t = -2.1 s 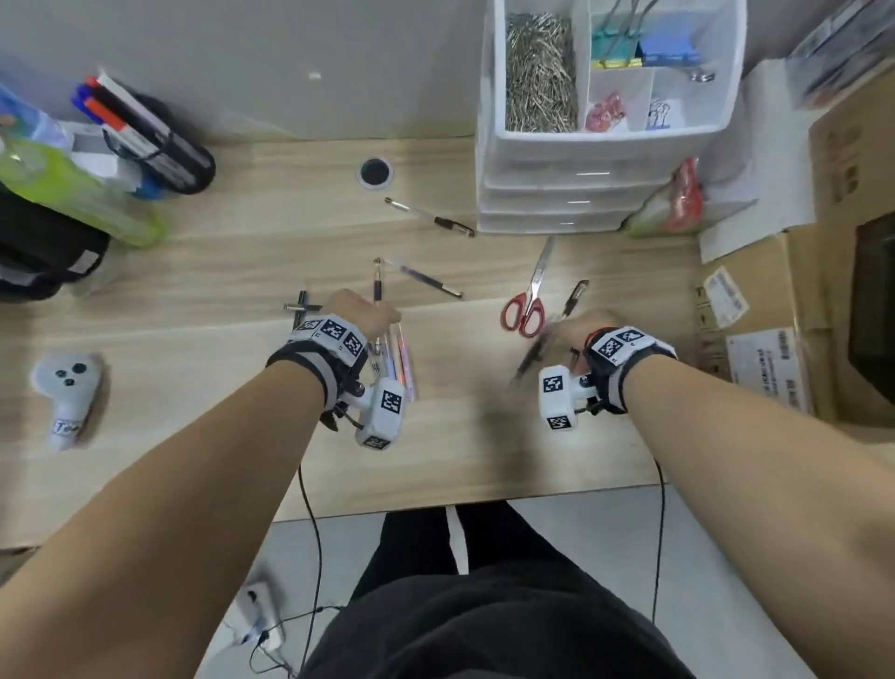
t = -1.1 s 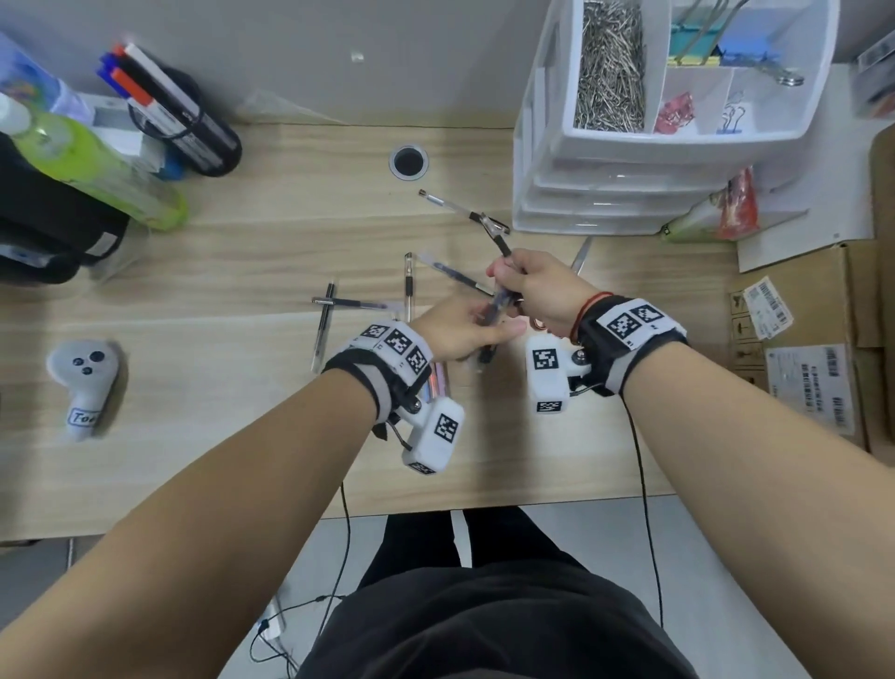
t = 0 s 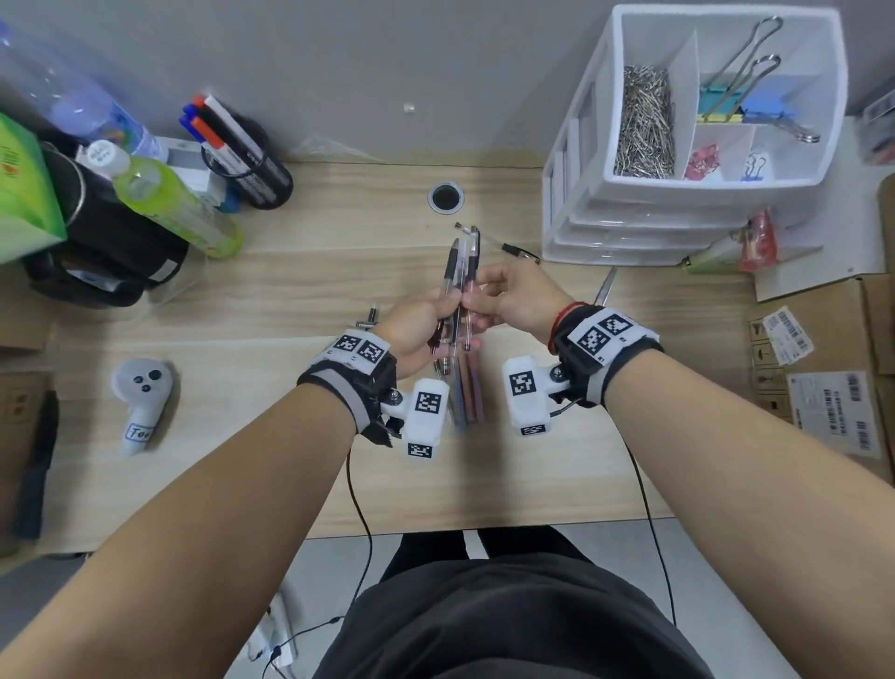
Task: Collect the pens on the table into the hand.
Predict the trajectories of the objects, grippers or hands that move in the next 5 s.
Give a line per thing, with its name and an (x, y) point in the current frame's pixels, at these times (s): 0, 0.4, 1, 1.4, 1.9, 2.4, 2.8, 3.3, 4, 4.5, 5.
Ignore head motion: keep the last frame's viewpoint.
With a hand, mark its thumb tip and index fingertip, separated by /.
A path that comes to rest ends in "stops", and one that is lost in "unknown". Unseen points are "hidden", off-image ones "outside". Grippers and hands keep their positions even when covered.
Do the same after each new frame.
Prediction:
bunch of black gel pens: (457, 287) (418, 295) (347, 312) (357, 320) (366, 310) (394, 305) (364, 320) (413, 324) (521, 341) (501, 369) (504, 368)
bunch of pastel pens: (468, 388) (468, 388) (468, 388) (468, 388) (468, 388) (468, 388) (468, 388) (468, 388) (468, 388) (468, 388) (556, 410)
left hand: (458, 291)/(480, 293) (426, 307)/(431, 313) (388, 318)/(358, 328) (372, 341)/(370, 351) (400, 298)/(381, 335) (416, 329)/(400, 340) (380, 332)/(370, 360) (438, 322)/(443, 338) (549, 352)/(548, 368) (518, 399)/(510, 411) (522, 401)/(512, 402)
right hand: (463, 299)/(465, 295) (513, 296)/(518, 284) (476, 300)/(507, 265) (473, 297)/(484, 296) (436, 305)/(449, 305) (440, 319)/(452, 330) (433, 404)/(438, 384) (458, 341)/(470, 352) (572, 397)/(575, 406) (600, 428)/(618, 443) (535, 408)/(565, 411)

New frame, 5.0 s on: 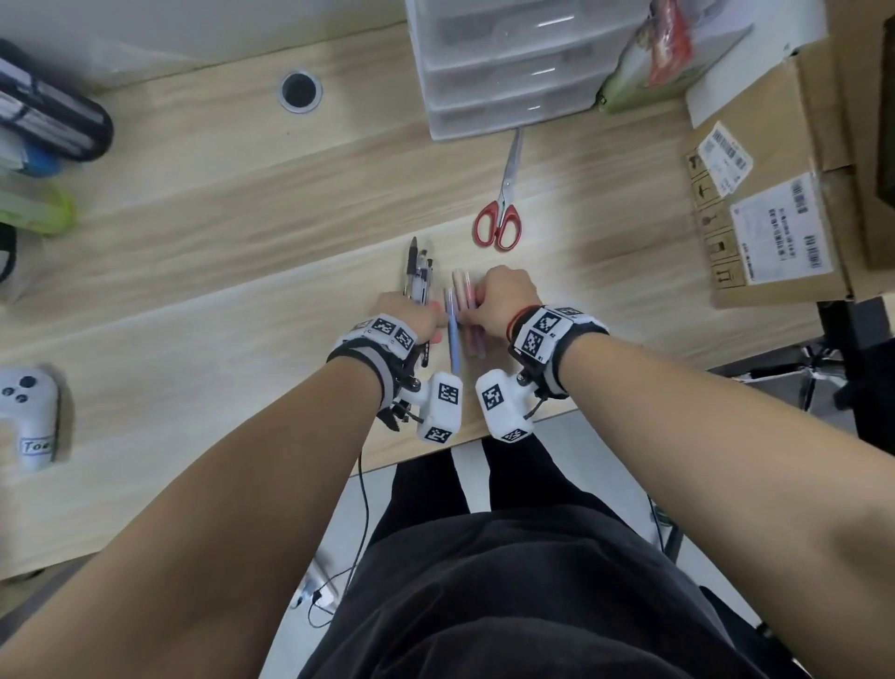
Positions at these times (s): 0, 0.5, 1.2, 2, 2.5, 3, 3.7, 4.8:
bunch of black gel pens: (418, 280) (422, 250) (431, 238) (448, 217) (452, 216) (426, 217) (411, 218) (412, 214)
bunch of pastel pens: (464, 311) (530, 243) (582, 194) (598, 179) (567, 172) stops
red-handled scissors: (503, 206) (503, 206) (578, 230) (605, 261) (624, 282) stops
left hand: (442, 311)/(434, 316) (456, 283)/(448, 270) (465, 264)/(457, 253) (492, 222)/(470, 235) (493, 214)/(486, 224) (452, 211)/(453, 206) (439, 200)/(440, 192) (432, 165)/(438, 189)
right hand: (458, 315)/(487, 310) (526, 295)/(535, 284) (574, 246)/(569, 248) (580, 225)/(594, 202) (442, 167)/(435, 157) (438, 193)/(432, 185) (482, 155)/(470, 159) (457, 160)/(470, 176)

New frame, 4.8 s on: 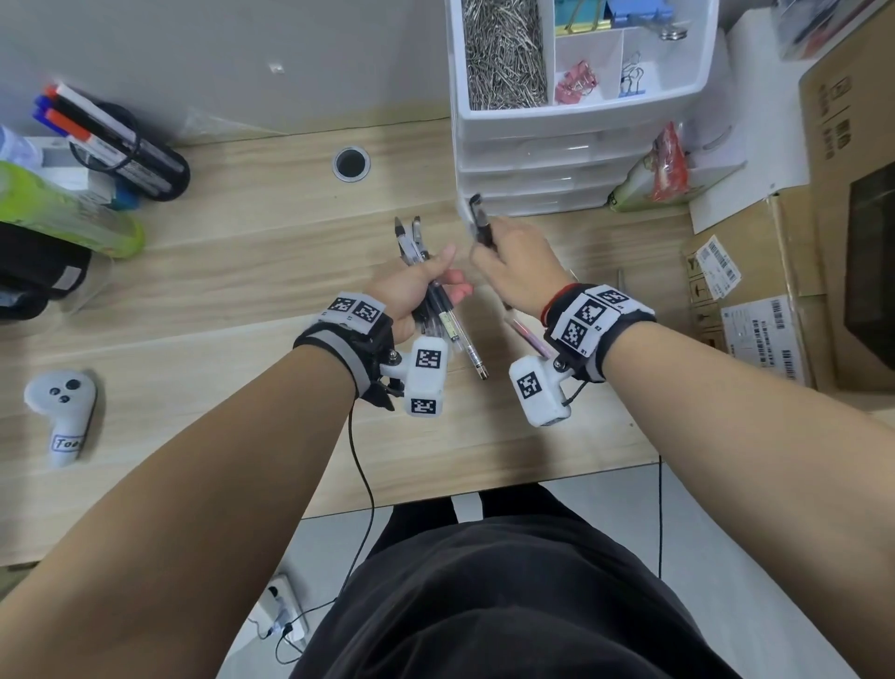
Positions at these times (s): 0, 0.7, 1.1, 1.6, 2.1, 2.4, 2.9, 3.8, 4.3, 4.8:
bunch of black gel pens: (431, 287) (420, 273) (417, 266) (413, 263) (402, 257) (387, 250) (410, 262) (403, 263) (418, 266) (434, 266)
left hand: (453, 249)/(456, 268) (439, 250)/(440, 241) (444, 267)/(451, 246) (437, 248)/(447, 239) (426, 241)/(434, 239) (405, 228)/(411, 226) (428, 256)/(441, 244) (412, 233)/(437, 245) (453, 263)/(463, 256) (455, 262)/(475, 271)
right hand: (475, 247)/(484, 262) (442, 291)/(467, 299) (463, 239)/(463, 267) (446, 252)/(444, 272) (441, 256)/(446, 274) (460, 244)/(452, 225) (462, 197)/(471, 245) (432, 261)/(424, 248) (458, 214)/(463, 249) (451, 233)/(464, 253)

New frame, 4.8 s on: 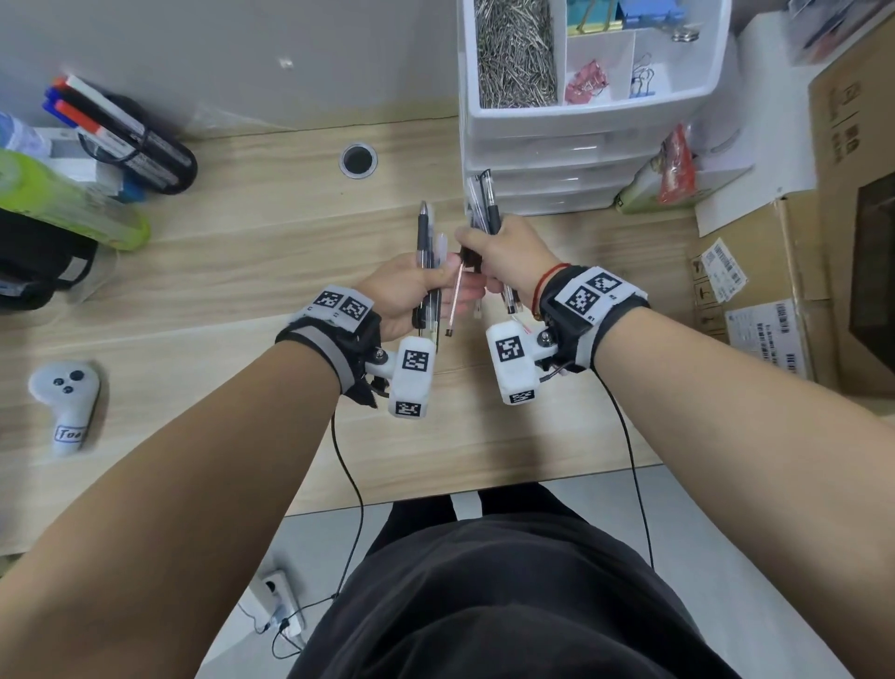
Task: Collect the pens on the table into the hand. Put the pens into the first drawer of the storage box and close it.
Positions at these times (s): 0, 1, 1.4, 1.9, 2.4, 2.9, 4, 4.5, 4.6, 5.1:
bunch of black gel pens: (441, 263) (451, 252) (433, 223) (422, 146) (452, 184) (534, 215) (519, 201) stops
clear plastic drawer: (565, 144) (565, 144) (565, 144) (578, 164) (588, 202) (609, 190) stops
left hand: (461, 260)/(481, 270) (470, 245)/(486, 245) (464, 232)/(457, 223) (468, 128)/(454, 143) (487, 198)/(476, 201) (563, 253)/(555, 248) (502, 212)/(482, 193) stops
right hand: (458, 231)/(471, 251) (458, 186)/(446, 254) (535, 183)/(535, 178) (554, 202)/(549, 198) (573, 262)/(567, 269) (524, 162)/(518, 216) (514, 198)/(557, 157) (542, 224)/(568, 229) (539, 212)/(557, 215) (545, 175)/(558, 200)

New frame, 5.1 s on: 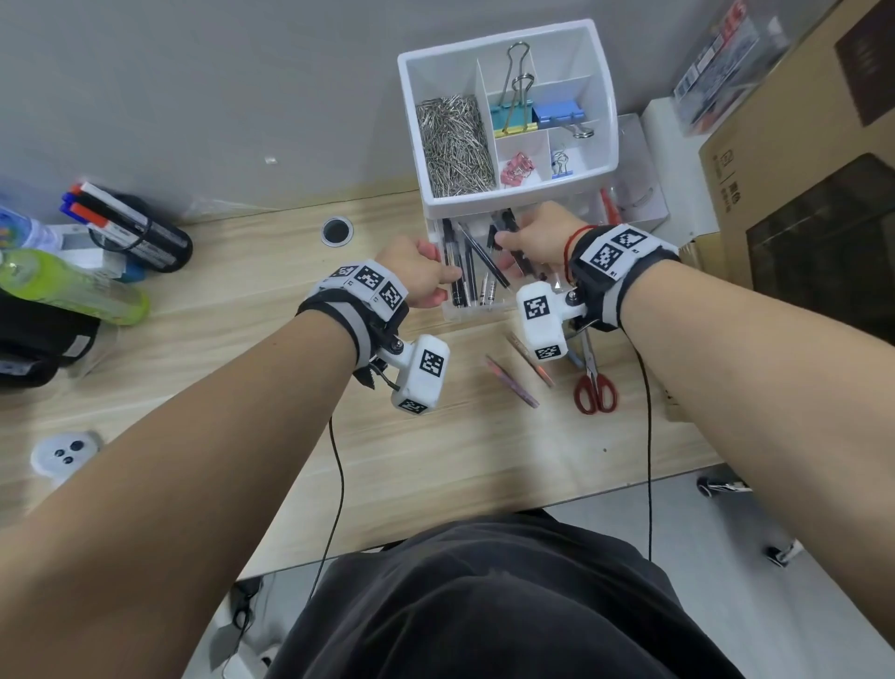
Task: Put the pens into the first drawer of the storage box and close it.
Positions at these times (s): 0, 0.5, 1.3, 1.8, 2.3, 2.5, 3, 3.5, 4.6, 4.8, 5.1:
bunch of black gel pens: (475, 260) (476, 260) (490, 258) (496, 257) (490, 257) (493, 257) (498, 254) (493, 258) (490, 255) stops
left hand: (460, 270)/(439, 259) (461, 270)/(439, 259) (459, 256)/(445, 242) (459, 280)/(461, 281) (458, 275)/(465, 266) (472, 282)/(484, 245) (475, 285)/(496, 241) (473, 285)/(489, 243) (485, 280)/(501, 247) (494, 283)/(517, 258) (486, 286)/(507, 265)
right hand: (492, 237)/(506, 256) (491, 246)/(510, 247) (520, 245)/(544, 249) (525, 252)/(544, 256) (503, 257)/(525, 251) (506, 267)/(534, 264) (520, 248)/(551, 258) (520, 231)/(535, 228) (510, 235)/(521, 238) (522, 242)/(523, 238) (531, 241)/(546, 241)

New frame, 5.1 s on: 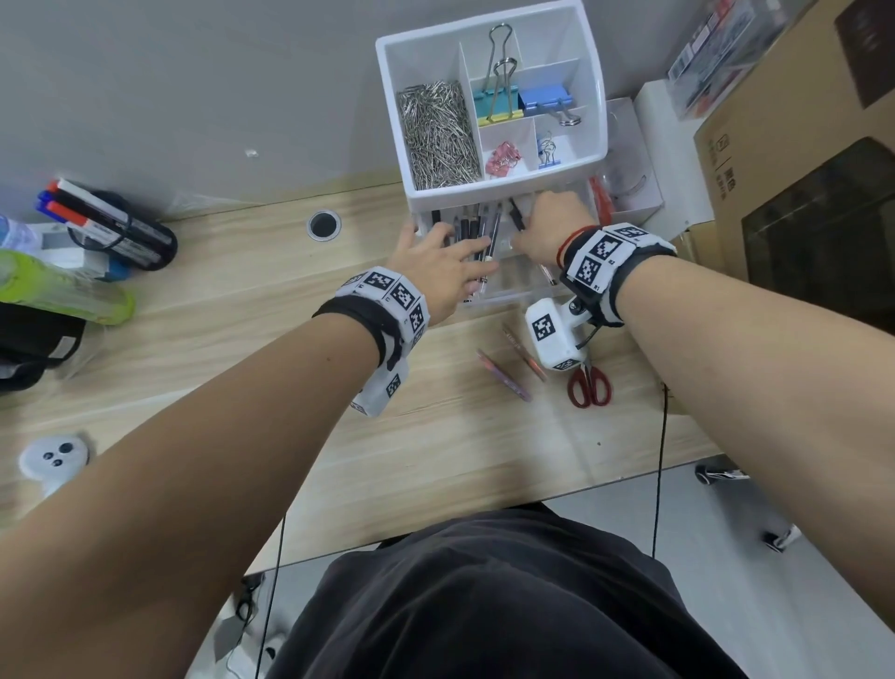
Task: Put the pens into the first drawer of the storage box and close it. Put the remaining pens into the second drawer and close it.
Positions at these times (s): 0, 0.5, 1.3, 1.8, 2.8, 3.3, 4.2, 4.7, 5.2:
bunch of black gel pens: (477, 244) (470, 250) (473, 250) (476, 250) (456, 236) hidden hidden hidden hidden
bunch of pastel pens: (519, 360) (519, 360) (519, 360) (519, 360) (519, 360) (519, 360) (519, 360) (513, 346) (500, 336)
clear plastic drawer: (509, 249) (509, 249) (509, 249) (509, 249) (504, 231) (488, 212) (474, 208) stops
left hand: (474, 281)/(496, 259) (466, 282)/(475, 238) (471, 294)/(468, 242) (469, 277)/(476, 235) (454, 285)/(385, 177) (429, 220)/(399, 188) (406, 213)/(374, 187) (454, 349)/(435, 346) (450, 345)/(445, 349)
right hand: (520, 233)/(535, 233) (518, 232)/(523, 233) (500, 223)/(517, 234) (493, 239)/(517, 236) (531, 268)/(569, 244) (530, 231)/(539, 225) (507, 233)/(505, 223) (488, 366)/(540, 319) (515, 356)/(518, 341)

